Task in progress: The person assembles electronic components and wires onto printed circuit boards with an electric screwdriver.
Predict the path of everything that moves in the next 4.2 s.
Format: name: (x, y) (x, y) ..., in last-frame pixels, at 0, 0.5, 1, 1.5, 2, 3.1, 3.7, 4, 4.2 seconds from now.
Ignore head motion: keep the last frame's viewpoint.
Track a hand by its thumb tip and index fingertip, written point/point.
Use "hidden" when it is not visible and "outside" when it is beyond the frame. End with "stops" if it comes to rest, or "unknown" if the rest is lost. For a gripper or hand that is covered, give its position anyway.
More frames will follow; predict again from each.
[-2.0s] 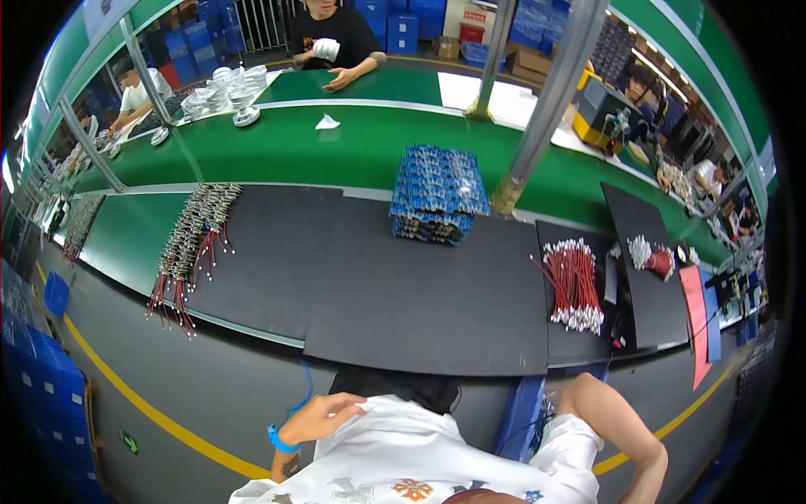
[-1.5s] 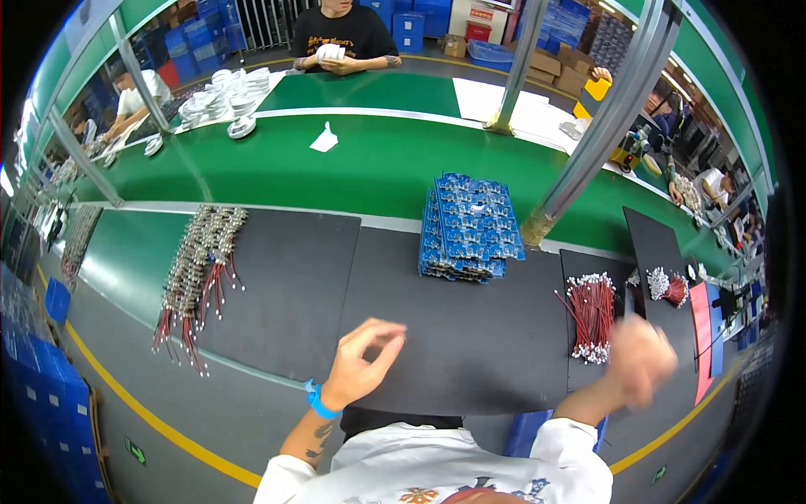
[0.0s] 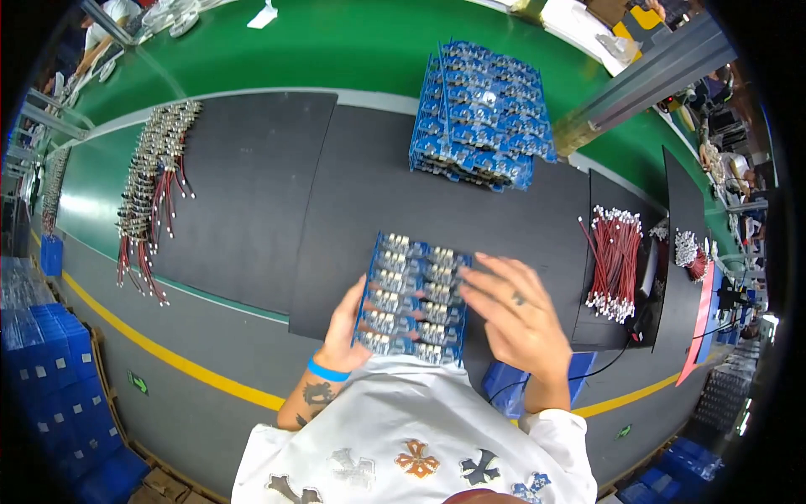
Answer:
blue circuit board panel: (413, 300) (415, 277) (396, 333) (360, 269) (367, 281) (298, 279) (346, 273) (363, 291) (372, 307)
left hand: (360, 276)/(405, 274) (384, 287)/(404, 264) (299, 284)/(386, 302) (372, 332)/(357, 288) (393, 344)/(374, 297) (340, 343)/(299, 291) (381, 328)/(359, 286) (374, 340)/(368, 305) (378, 340)/(375, 309)
right hand: (491, 313)/(469, 288) (403, 441)/(445, 416) (457, 309)/(448, 296) (428, 301)/(429, 302) (409, 321)/(416, 331) (427, 408)/(420, 400) (406, 321)/(416, 311) (389, 327)/(392, 325) (386, 322)/(386, 323)

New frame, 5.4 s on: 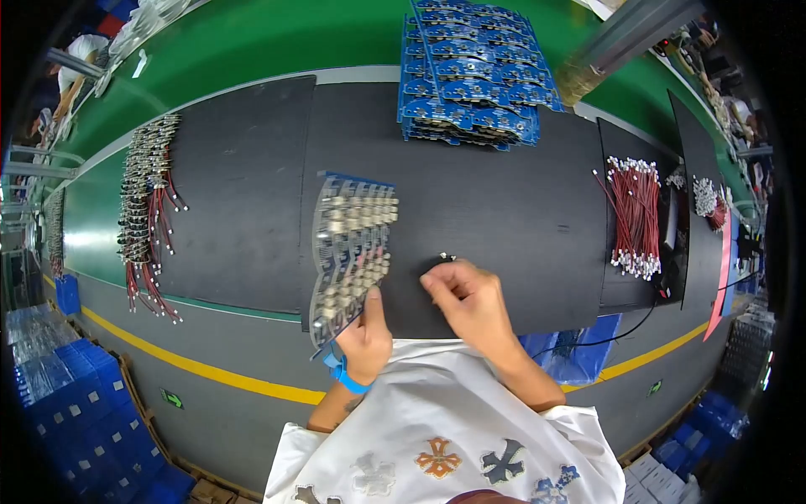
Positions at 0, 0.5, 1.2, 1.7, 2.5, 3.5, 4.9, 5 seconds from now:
blue circuit board panel: (353, 256) (398, 277) (429, 262) (397, 246) (400, 241) (330, 241) (359, 292) (370, 294)
left hand: (383, 298)/(373, 273) (392, 310)/(389, 278) (402, 303)/(396, 268) (381, 302)/(375, 270) (383, 297)/(379, 267) (310, 299)/(305, 269) (373, 302)/(357, 295) (377, 302)/(359, 293)
right hand: (430, 280)/(431, 277) (403, 298)/(400, 300) (418, 294)/(411, 297) (435, 269)/(436, 265) (434, 270)/(431, 269) (454, 250)/(456, 234) (432, 269)/(436, 271) (431, 261)/(434, 259)

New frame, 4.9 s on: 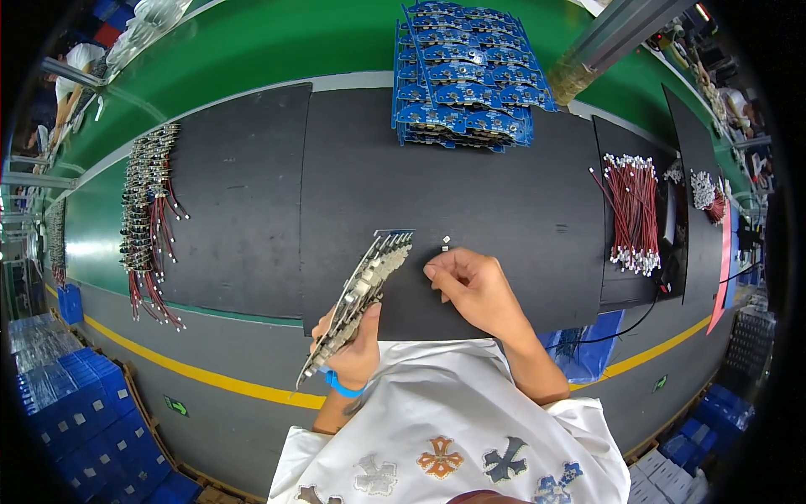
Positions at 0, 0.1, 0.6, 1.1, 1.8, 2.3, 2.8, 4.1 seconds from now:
blue circuit board panel: (359, 296) (370, 298) (394, 303) (394, 300) (392, 292) (352, 278) (388, 278) (332, 250)
left hand: (373, 306)/(357, 299) (377, 305)/(358, 297) (388, 302)/(378, 291) (390, 304)/(383, 291) (382, 301)/(375, 284) (359, 293)/(350, 286) (376, 293)/(367, 278) (351, 297)/(327, 260)
right hand: (431, 271)/(434, 273) (429, 263)/(432, 261) (416, 265)/(413, 269) (414, 267)/(410, 263) (419, 270)/(414, 269) (427, 265)/(426, 262) (429, 265)/(420, 267) (468, 244)/(472, 241)

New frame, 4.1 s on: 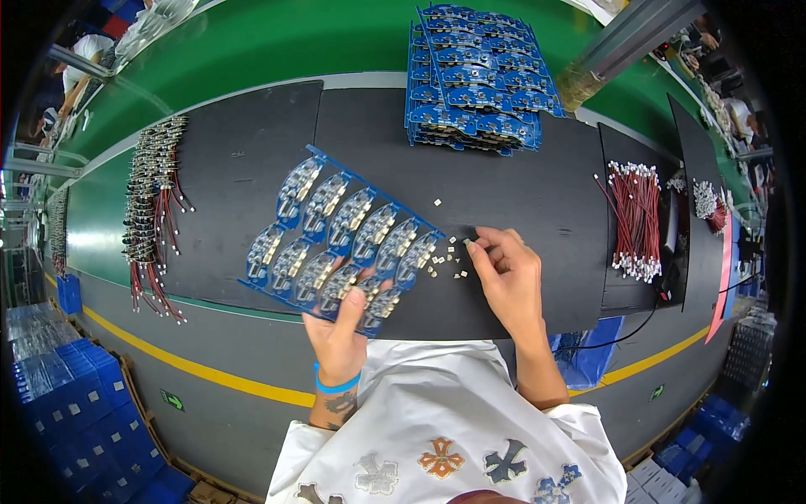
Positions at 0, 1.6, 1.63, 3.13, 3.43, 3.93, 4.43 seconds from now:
blue circuit board panel: (340, 246) (405, 271) (405, 274) (426, 273) (430, 273) (427, 270) (426, 265)
left hand: (357, 293)/(334, 256) (419, 298)/(415, 280) (417, 298)/(413, 280) (418, 296)/(418, 272) stops
right hand: (476, 246)/(479, 242) (435, 273)/(437, 262) (435, 274)/(436, 262) (432, 277)/(435, 261) (433, 284)/(434, 264) (434, 279)/(437, 257) (431, 291)/(434, 264)

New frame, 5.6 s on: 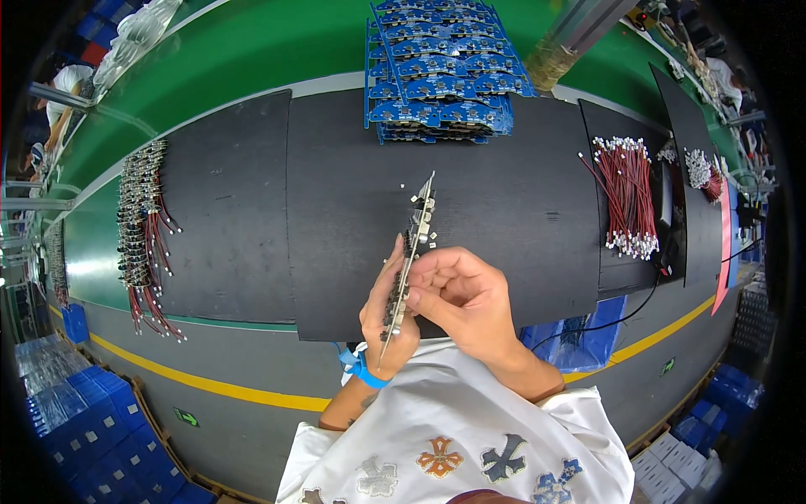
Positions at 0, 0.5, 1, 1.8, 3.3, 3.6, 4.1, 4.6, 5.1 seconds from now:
blue circuit board panel: (408, 262) (412, 261) (415, 257) (405, 250) (352, 266) (390, 303) (377, 304) (384, 304) (385, 304)
left hand: (406, 293)/(401, 266) (407, 289)/(400, 261) (412, 292)/(399, 258) (401, 288)/(394, 257) (387, 311)/(348, 277) (393, 311)/(373, 297) (385, 310)/(363, 301) (392, 305)/(378, 295) (392, 306)/(378, 296)
right hand: (413, 299)/(413, 268) (418, 289)/(418, 262) (425, 299)/(426, 269) (433, 286)/(428, 259) (428, 247)/(432, 236) (425, 251)/(428, 239) (425, 252)/(428, 239) (420, 256)/(423, 240) (420, 253)/(422, 237)

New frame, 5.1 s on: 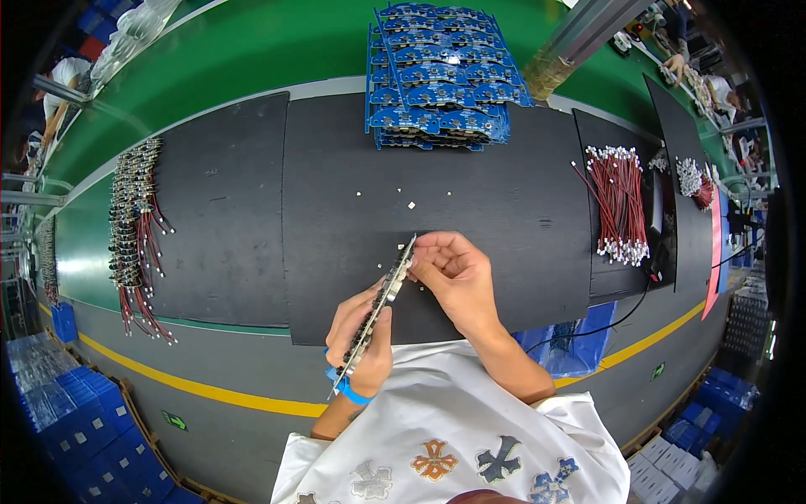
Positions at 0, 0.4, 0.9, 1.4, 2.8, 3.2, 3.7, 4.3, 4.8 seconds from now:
blue circuit board panel: (379, 309) (381, 308) (390, 307) (392, 304) (394, 295) (395, 295) (398, 295) (402, 296) (404, 296)
left hand: (385, 311)/(372, 300) (385, 311)/(370, 300) (389, 309)/(381, 300) (390, 306)/(382, 297) (390, 301)/(383, 291) (391, 301)/(383, 292) stops
right hand: (415, 259)/(417, 243) (419, 255)/(420, 242) (420, 258)/(421, 248) (416, 261)/(418, 245) (421, 260)/(422, 241) (423, 255)/(425, 238) (430, 262)/(431, 243) (441, 258)/(440, 238) (446, 266)/(444, 245)

